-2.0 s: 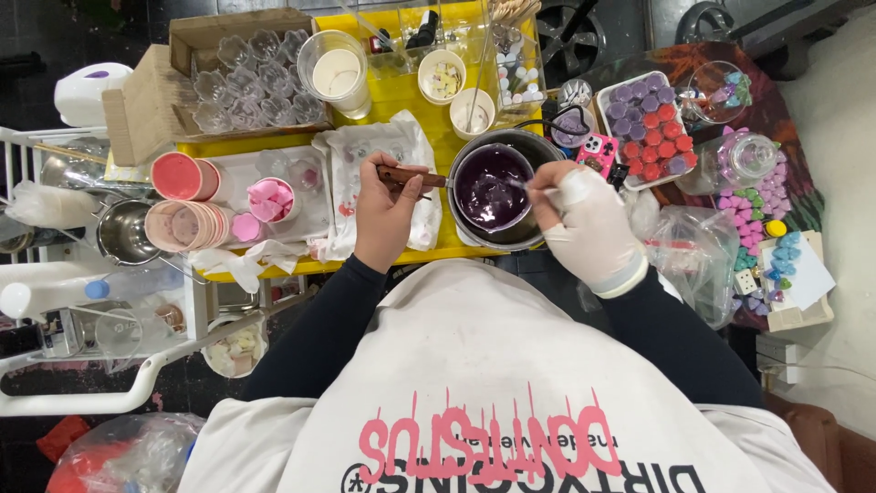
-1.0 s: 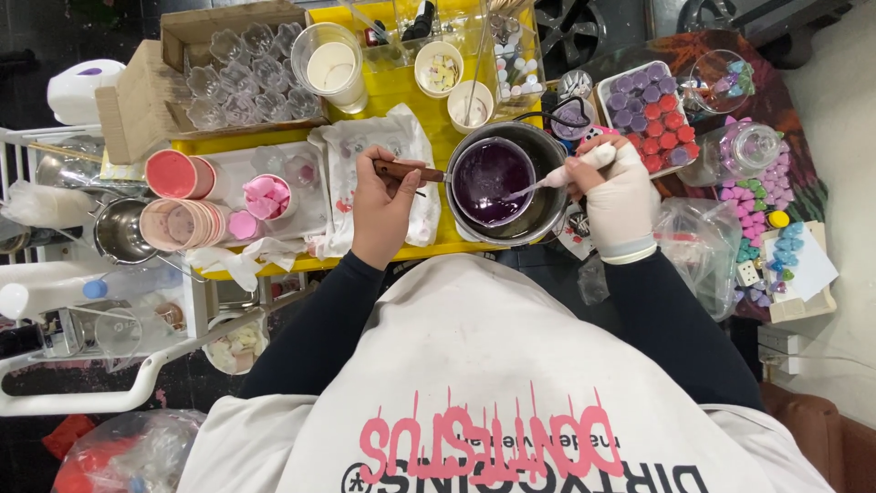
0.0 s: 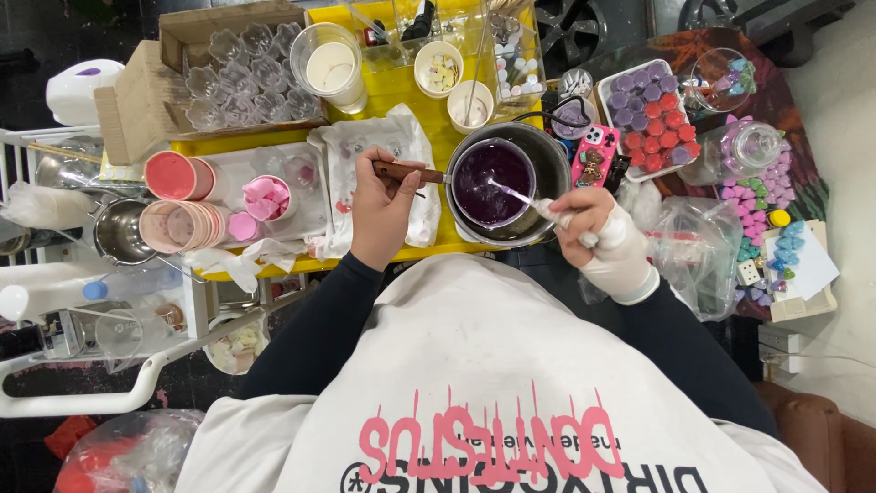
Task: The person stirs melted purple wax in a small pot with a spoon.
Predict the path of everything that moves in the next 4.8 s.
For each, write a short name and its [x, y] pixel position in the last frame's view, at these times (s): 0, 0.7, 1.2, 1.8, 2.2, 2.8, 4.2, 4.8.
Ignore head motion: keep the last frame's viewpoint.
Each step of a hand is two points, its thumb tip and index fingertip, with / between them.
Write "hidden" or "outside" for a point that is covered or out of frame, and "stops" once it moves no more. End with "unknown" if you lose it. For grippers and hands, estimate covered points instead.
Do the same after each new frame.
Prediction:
metal spoon with white handle: [539, 207] [551, 229] [561, 230] [554, 199] [574, 203] [569, 187] stops
right hand: [558, 234]/[574, 238] [567, 264]/[569, 263] [585, 258]/[601, 260] [584, 197]/[596, 194] [604, 205]/[620, 199] [589, 205]/[605, 197] [559, 196]/[580, 191] [572, 183]/[589, 176]

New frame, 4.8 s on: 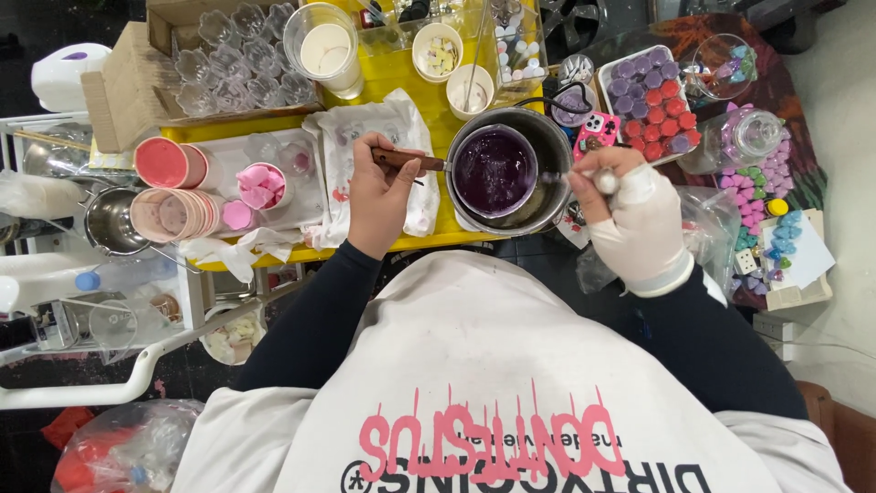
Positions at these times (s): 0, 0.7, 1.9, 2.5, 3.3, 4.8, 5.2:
metal spoon with white handle: [572, 179] [548, 183] [547, 163] [542, 153] [519, 167] [530, 141] [516, 159]
right hand: [571, 175]/[589, 168] [564, 177]/[571, 165] [567, 162]/[583, 157] [559, 150]/[571, 144] [529, 167]/[540, 150] [542, 134]/[549, 124] [527, 152]/[533, 143]

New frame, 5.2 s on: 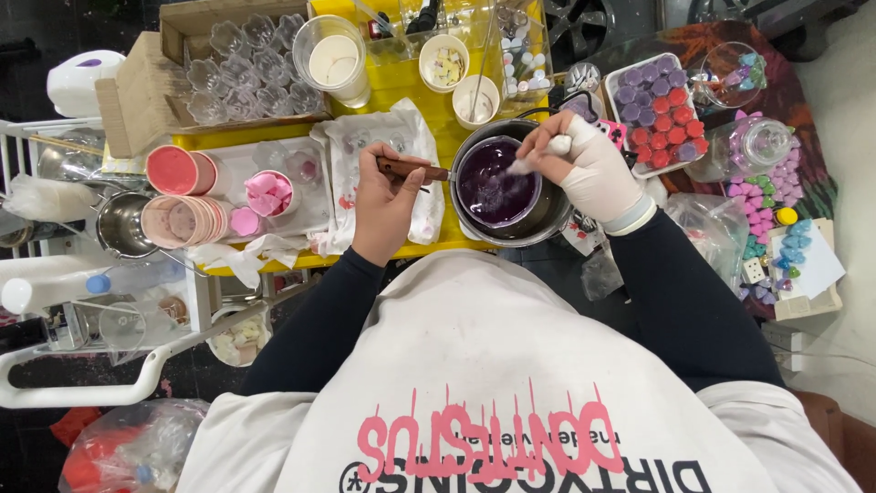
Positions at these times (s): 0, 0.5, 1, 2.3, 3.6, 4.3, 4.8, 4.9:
metal spoon with white handle: [521, 166] [537, 157] [542, 172] [533, 174] [532, 106] [463, 152] [522, 171] [519, 166]
right hand: [533, 159]/[539, 151] [551, 148]/[555, 136] [556, 158]/[562, 150] [545, 165]/[552, 156] [518, 108]/[530, 90] [464, 173]/[451, 152] [546, 182]/[541, 188] [547, 176]/[547, 184]

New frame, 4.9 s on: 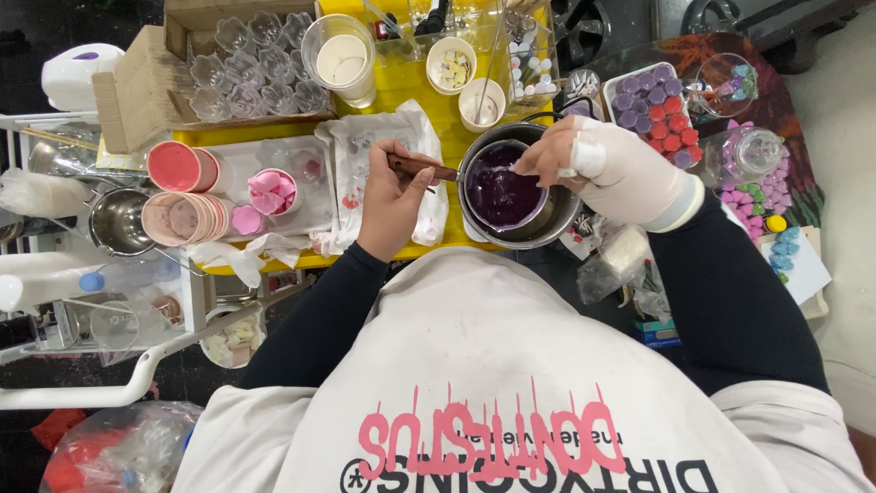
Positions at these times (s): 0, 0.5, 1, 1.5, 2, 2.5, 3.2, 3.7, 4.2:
metal spoon with white handle: [526, 167] [566, 152] [544, 193] [528, 226] [533, 214] [518, 211] [552, 217] [545, 230] [529, 229]
right hand: [553, 177]/[553, 185] [572, 155]/[573, 146] [543, 191]/[557, 180] [531, 232]/[528, 223] [535, 225]/[534, 216] [527, 229]/[528, 221] [559, 226]/[565, 220] [551, 236]/[551, 228] [528, 240]/[529, 232]

